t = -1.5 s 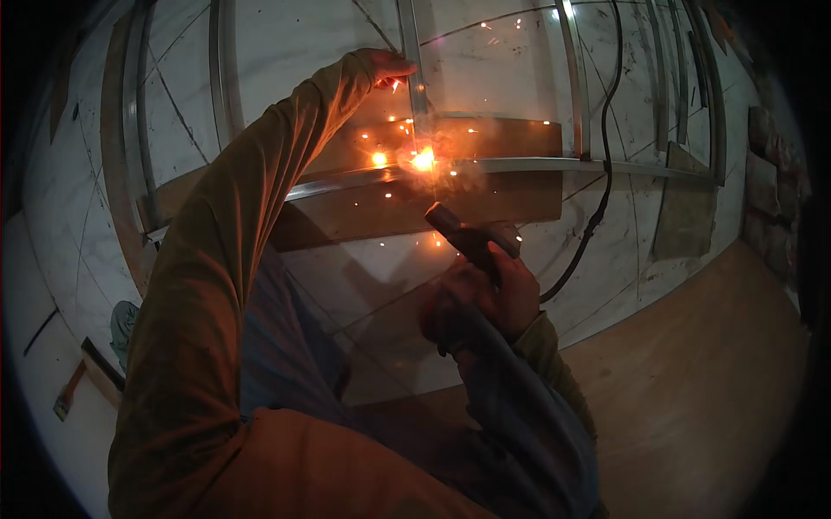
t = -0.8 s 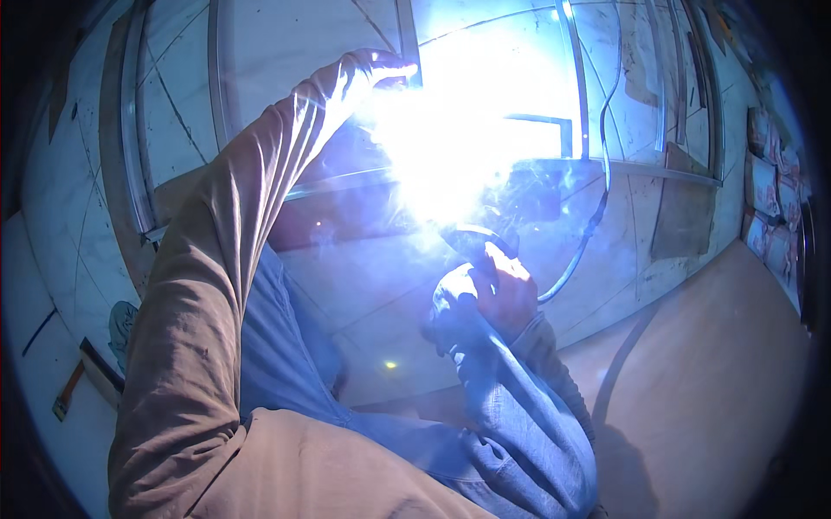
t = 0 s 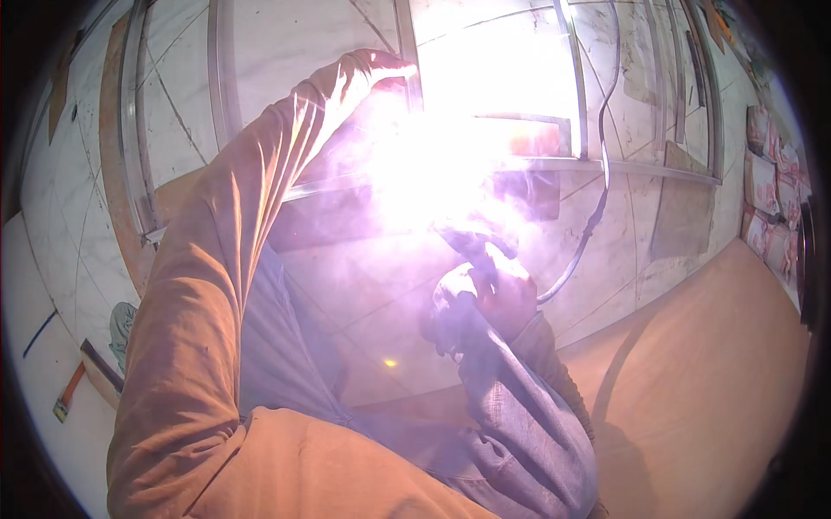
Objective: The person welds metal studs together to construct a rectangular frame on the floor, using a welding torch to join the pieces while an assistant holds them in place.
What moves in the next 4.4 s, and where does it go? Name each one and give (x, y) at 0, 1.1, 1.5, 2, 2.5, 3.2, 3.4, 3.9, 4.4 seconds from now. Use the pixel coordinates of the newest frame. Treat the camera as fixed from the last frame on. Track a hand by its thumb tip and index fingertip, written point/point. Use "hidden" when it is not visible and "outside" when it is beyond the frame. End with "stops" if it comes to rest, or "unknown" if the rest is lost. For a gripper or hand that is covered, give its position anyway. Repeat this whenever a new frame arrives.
black welding electrode holder: (474, 247) hidden hidden outside outside outside stops
silver metal cross stud: (218, 45) (218, 45) (218, 45) (218, 45) (218, 45) (231, 9) (233, 9) (243, 7) (248, 5)
left hand: (418, 67)/(413, 73) (167, 239)/(161, 226) (176, 171)/(175, 160) (204, 81)/(203, 85) (206, 87)/(203, 89) (258, 125)/(239, 111) (259, 160)/(255, 155) (287, 200)/(286, 189) (280, 205)/(284, 193)

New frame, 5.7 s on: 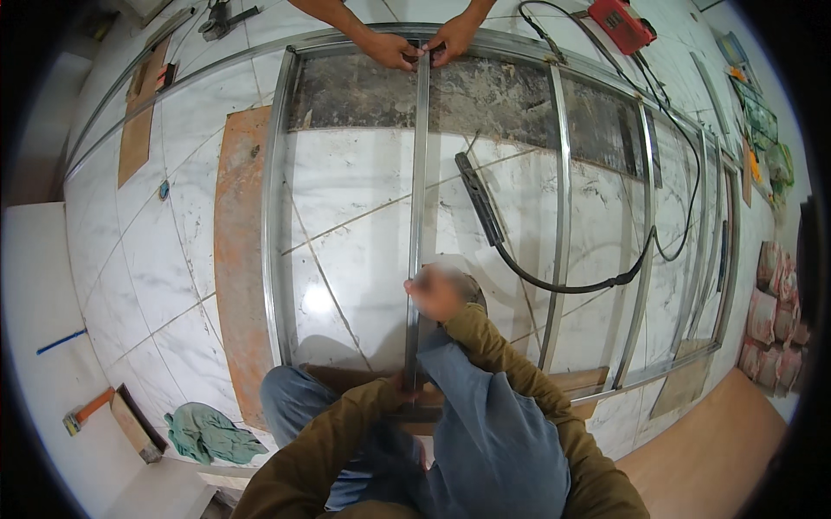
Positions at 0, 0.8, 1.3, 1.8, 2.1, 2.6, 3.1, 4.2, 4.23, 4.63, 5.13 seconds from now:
left hand: (418, 394)/(416, 377) (399, 127)/(398, 132) (434, 90)/(416, 61) (427, 82)/(411, 48) (432, 80)/(413, 41) (432, 73)/(421, 39) (434, 77)/(419, 40) (430, 76)/(411, 41) (432, 76)/(414, 40) stops

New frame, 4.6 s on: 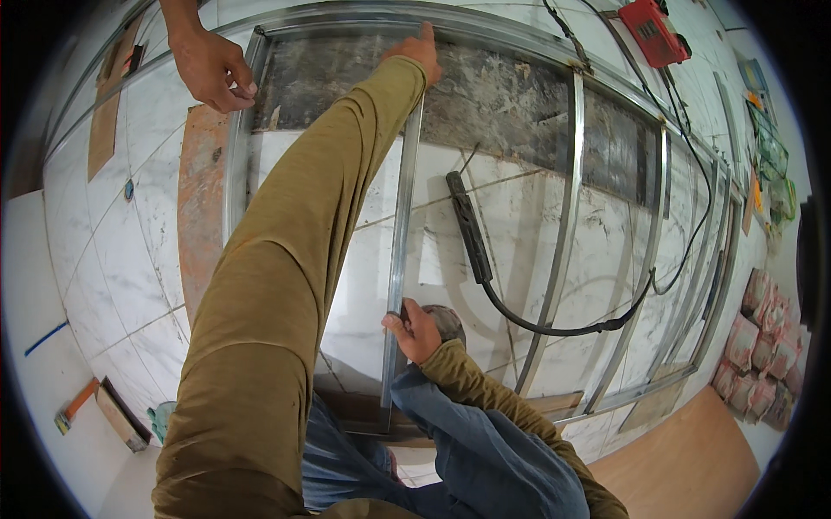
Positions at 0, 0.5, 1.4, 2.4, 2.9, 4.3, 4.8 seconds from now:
black welding electrode holder: (469, 227) (469, 227) (469, 227) (469, 227) (469, 227) (471, 219) (488, 116)
left hand: (436, 68)/(423, 27) (437, 69)/(422, 26) (389, 386)/(377, 371) (405, 389)/(396, 372) stops
right hand: (387, 318)/(396, 310) (386, 318)/(395, 308) (388, 311)/(393, 305) (448, 286)/(465, 269) (497, 205)/(508, 191) (470, 258)/(486, 239) (483, 152)/(504, 131)

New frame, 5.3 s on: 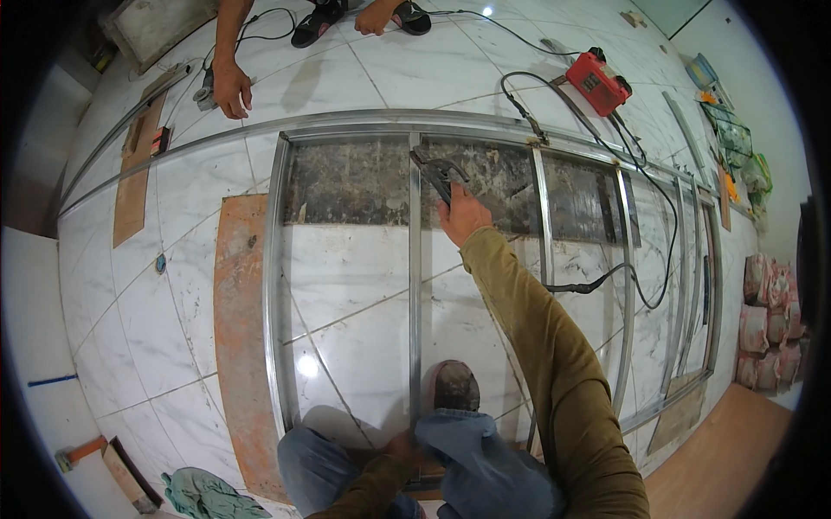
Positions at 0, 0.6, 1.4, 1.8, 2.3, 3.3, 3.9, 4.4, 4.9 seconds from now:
black welding electrode holder: (438, 179) (432, 169) (429, 169) (431, 169) (428, 172) (429, 165) stops
left hand: (436, 440)/(423, 429) (435, 442)/(423, 434) (432, 446)/(416, 442) (435, 442)/(421, 434) (430, 442)/(413, 443) (434, 441)/(424, 433) (432, 444)/(418, 439) (434, 441)/(423, 433) (435, 443)/(424, 432)
right hand: (443, 203)/(454, 188) (434, 191)/(445, 182) (435, 197)/(446, 181) (434, 192)/(447, 178) (433, 193)/(445, 182) (435, 193)/(446, 187) (434, 190)/(447, 164) (431, 194)/(445, 170) (431, 191)/(445, 171)

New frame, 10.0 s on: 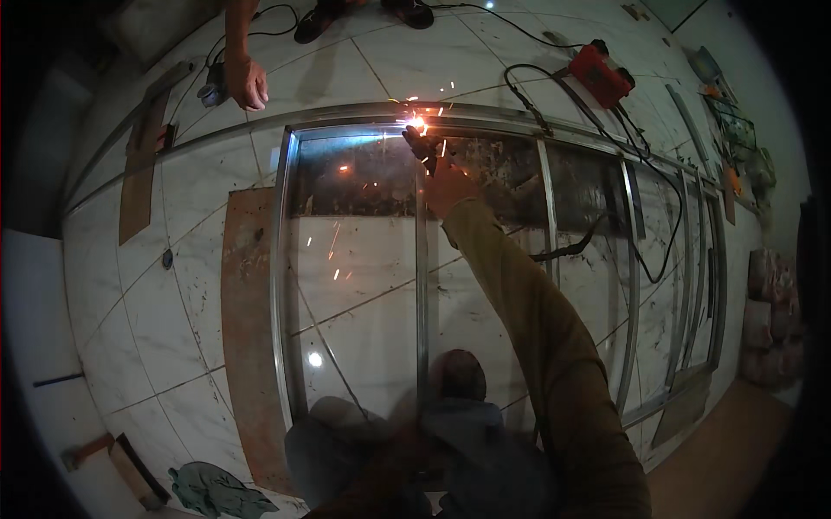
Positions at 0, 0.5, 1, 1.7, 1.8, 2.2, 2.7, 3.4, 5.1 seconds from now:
black welding electrode holder: (423, 151) (419, 150) (402, 147) (420, 152) (420, 152) (433, 147) (419, 149) (421, 151) (412, 144)

